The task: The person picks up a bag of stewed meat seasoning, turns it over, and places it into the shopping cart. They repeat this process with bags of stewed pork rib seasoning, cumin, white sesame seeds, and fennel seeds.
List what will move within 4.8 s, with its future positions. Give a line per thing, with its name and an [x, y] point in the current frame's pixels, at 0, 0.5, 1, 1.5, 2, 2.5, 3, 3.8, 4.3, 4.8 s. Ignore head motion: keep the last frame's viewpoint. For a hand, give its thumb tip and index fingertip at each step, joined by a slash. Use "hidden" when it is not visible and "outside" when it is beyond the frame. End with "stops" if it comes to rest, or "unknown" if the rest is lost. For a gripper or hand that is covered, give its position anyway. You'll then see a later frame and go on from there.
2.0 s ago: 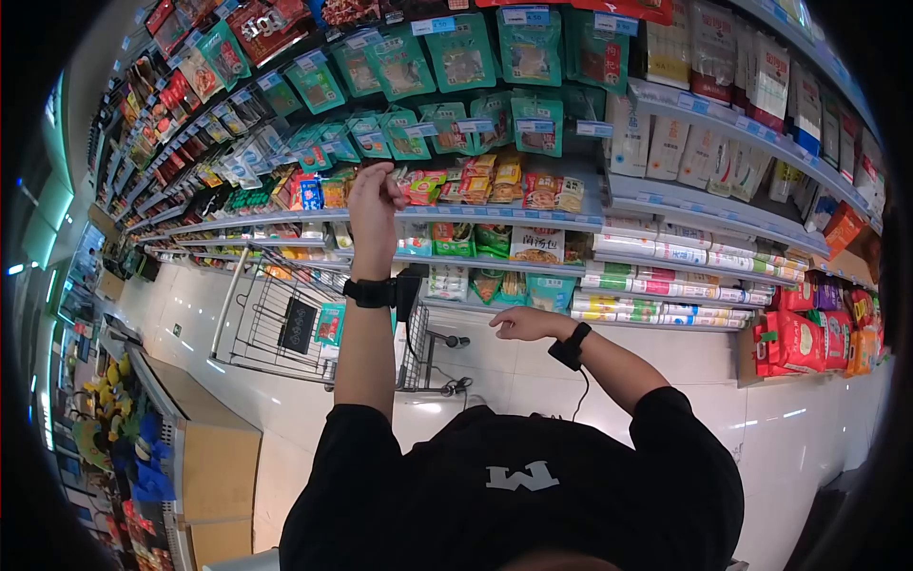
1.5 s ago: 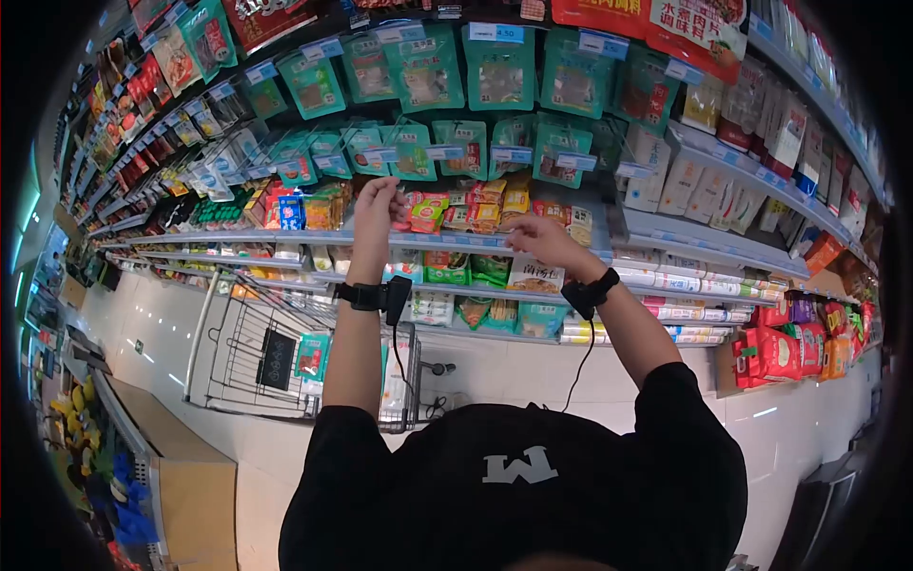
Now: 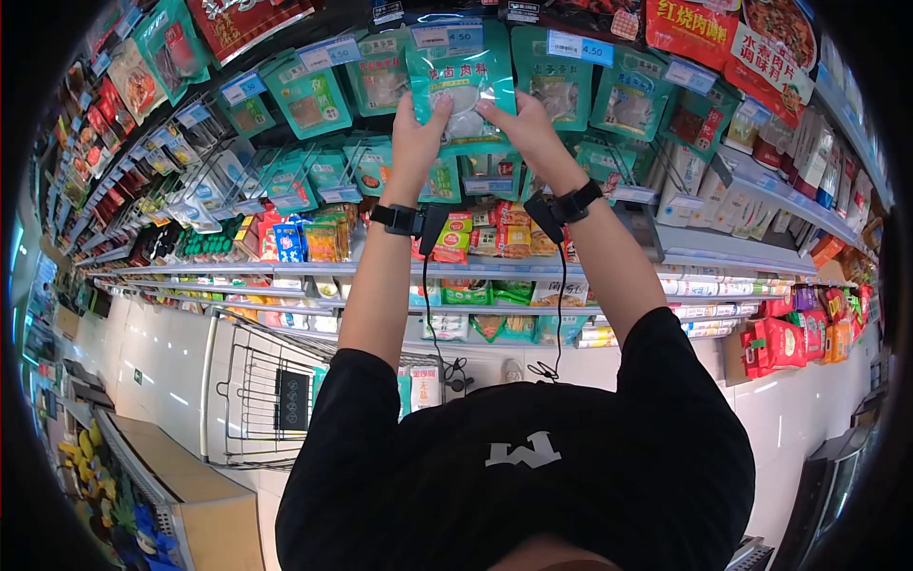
teal bag of stewed meat seasoning: [461, 86] [455, 137] [480, 201] [512, 224] [539, 244] [563, 270] [598, 296] [537, 323] [446, 381] [390, 398]
left hand: [449, 98]/[438, 88] [433, 151]/[429, 140] [431, 211]/[456, 212] [457, 233]/[478, 236] [482, 250]/[498, 257] [513, 272]/[528, 266] [546, 295]/[557, 289] [511, 339]/[515, 330] [403, 387]/[432, 382] [356, 398]/[385, 397]
right hand: [482, 105]/[480, 98] [479, 156]/[478, 138] [507, 205]/[498, 204] [552, 220]/[530, 223] [577, 238]/[555, 239] [597, 259]/[579, 268] [630, 287]/[610, 288] [571, 310]/[549, 310] [489, 365]/[469, 362] [428, 388]/[434, 368]

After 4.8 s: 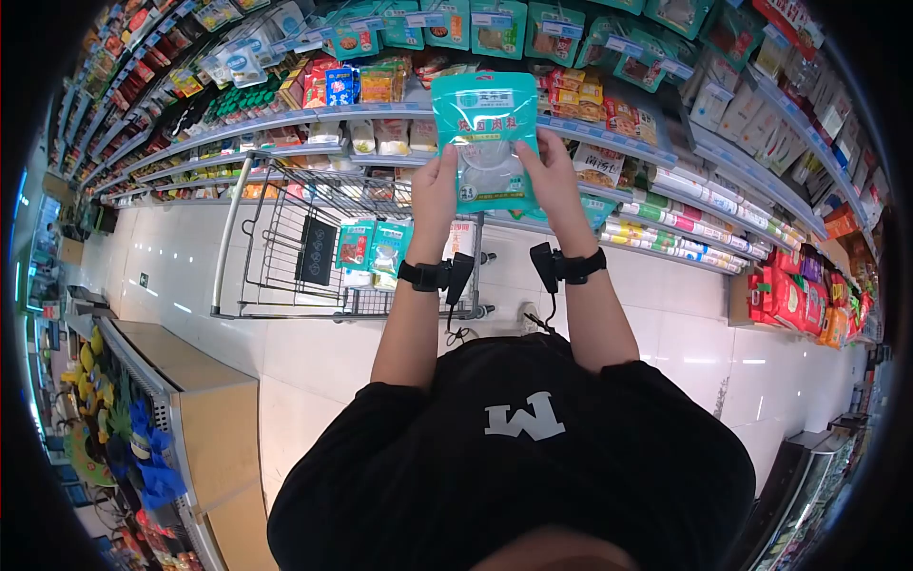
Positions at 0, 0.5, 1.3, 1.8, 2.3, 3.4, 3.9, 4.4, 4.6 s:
teal bag of stewed meat seasoning: [486, 141] [482, 123] [475, 121] [489, 117] [481, 121] [391, 176] [425, 230] [439, 234] [438, 233]
left hand: [448, 144]/[470, 158] [451, 147]/[478, 144] [433, 142]/[449, 139] [445, 136]/[461, 131] [439, 142]/[456, 136] [383, 189]/[381, 186] [422, 252]/[416, 254] [435, 260]/[426, 247] [433, 258]/[424, 247]
right hand: [521, 140]/[521, 135] [485, 147]/[491, 136] [512, 121]/[494, 123] [528, 118]/[508, 117] [520, 121]/[498, 120] [409, 182]/[423, 171] [425, 256]/[445, 226] [439, 256]/[454, 235] [440, 256]/[456, 235]

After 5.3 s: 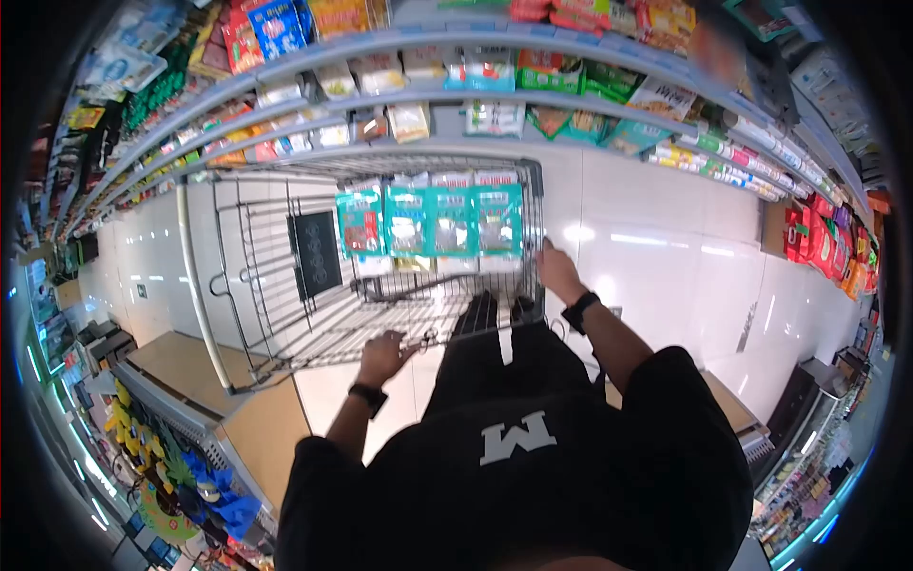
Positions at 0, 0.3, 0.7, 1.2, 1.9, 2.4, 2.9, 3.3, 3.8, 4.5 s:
metal wire shopping cart: [371, 257] [372, 252] [366, 248] [349, 242] [327, 234] [319, 229] [309, 232] stops
left hand: [420, 349]/[403, 333] [431, 354]/[414, 340] [423, 338]/[410, 326] [405, 325]/[398, 318] [384, 318]/[377, 314] [370, 305]/[366, 301] [339, 289]/[351, 237] outside/[382, 522] [418, 322]/[426, 295] [777, 350]/[788, 291]
right hand: [539, 253]/[545, 242] [538, 245]/[543, 243] [545, 259]/[543, 240] [626, 276]/[631, 275] [617, 242]/[613, 242] [616, 213]/[611, 213] [713, 138]/[692, 109] [817, 135]/[782, 74] [734, 226]/[715, 193] [829, 225]/[821, 189]

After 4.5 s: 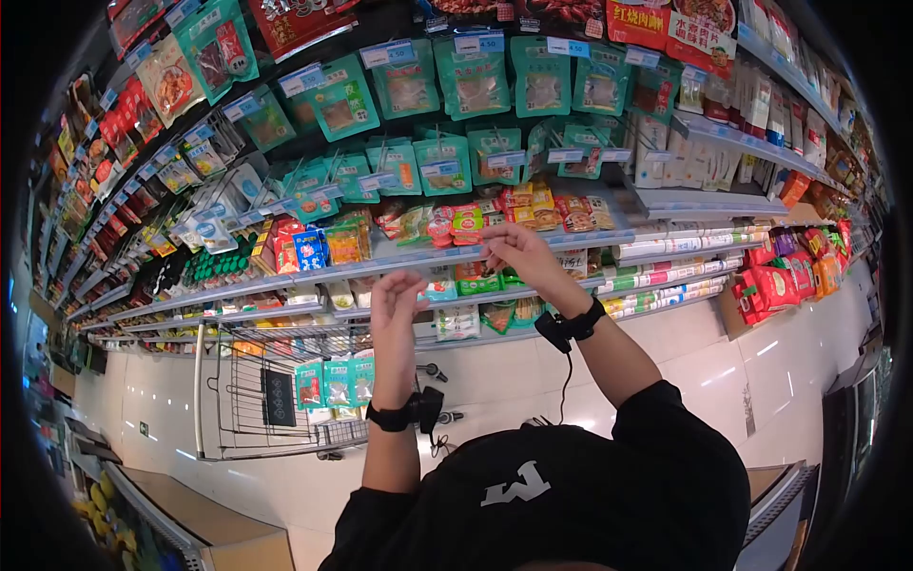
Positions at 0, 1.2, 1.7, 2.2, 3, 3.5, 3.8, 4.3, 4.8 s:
teal bag of stewed pork rib seasoning: [404, 80] [403, 77] [405, 82] [404, 86] [395, 135] [394, 247] [400, 268] [445, 315] [422, 344]
left hand: [411, 291]/[404, 273] [395, 102]/[387, 94] [397, 89]/[377, 92] [386, 89]/[380, 96] [354, 150]/[365, 150] [342, 275]/[357, 272] [350, 302]/[365, 298] [401, 352]/[419, 354] [377, 382]/[395, 379]
right hand: [493, 245]/[482, 235] [415, 103]/[433, 88] [414, 92]/[440, 78] [410, 85]/[421, 84] [407, 142]/[411, 137] [420, 258]/[415, 255] [430, 285]/[429, 285] [491, 335]/[487, 337] [463, 363]/[471, 375]

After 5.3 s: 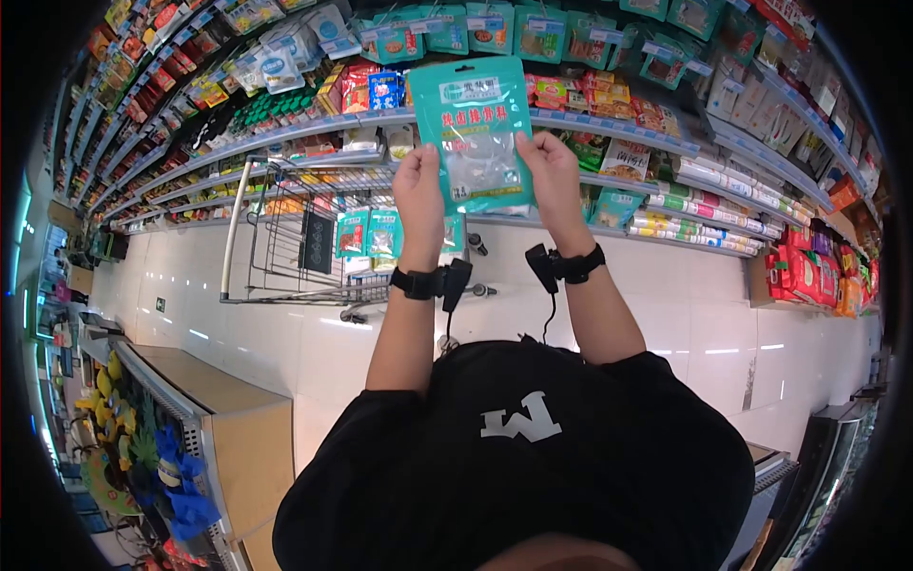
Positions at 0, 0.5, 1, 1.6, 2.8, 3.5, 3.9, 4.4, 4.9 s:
teal bag of stewed pork rib seasoning: [474, 134] [435, 147] [415, 150] [352, 149] [340, 134] [338, 127] [322, 136] [318, 183] [338, 219]
left hand: [427, 146]/[441, 155] [394, 156]/[403, 166] [375, 159]/[385, 167] [328, 165]/[340, 170] [308, 148]/[327, 149] [319, 138]/[326, 137] [327, 158]/[323, 156] [309, 191]/[310, 189] [327, 224]/[321, 219]
right hand: [522, 135]/[522, 153] [477, 146]/[478, 160] [453, 146]/[454, 160] [392, 141]/[408, 129] [369, 122]/[358, 134] [362, 114]/[353, 126] [323, 154]/[335, 140] [323, 177]/[324, 181] [344, 218]/[346, 223]

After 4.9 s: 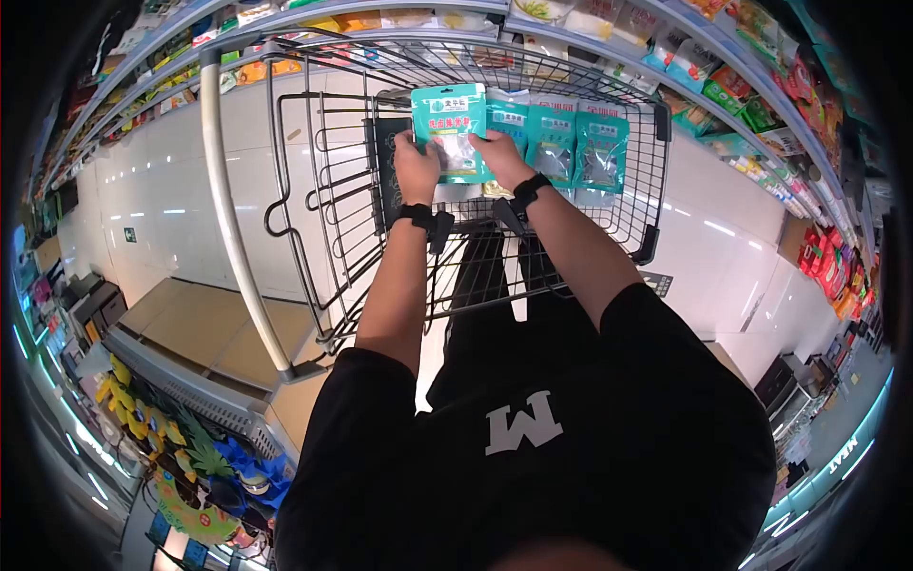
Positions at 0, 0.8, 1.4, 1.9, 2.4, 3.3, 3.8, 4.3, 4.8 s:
teal bag of stewed pork rib seasoning: [451, 133] [441, 127] [318, 150] stops
metal wire shopping cart: [435, 186] [435, 186] [435, 186] [478, 195] [475, 189] [330, 164] [323, 159] [330, 174] [345, 184]
left hand: [431, 145]/[412, 132] [448, 154]/[431, 135] [456, 179]/[443, 169] [506, 295]/[479, 283] [500, 305]/[473, 291] [338, 274]/[340, 276] [327, 269]/[324, 271] [448, 246]/[430, 241] [495, 248]/[487, 230]
right hand: [467, 134]/[465, 139] [453, 136]/[472, 137] [519, 172]/[525, 166] [652, 224]/[664, 215] [622, 231]/[632, 219] [531, 199]/[542, 179] [558, 196]/[558, 196] [651, 209]/[650, 212] [723, 207]/[716, 206]

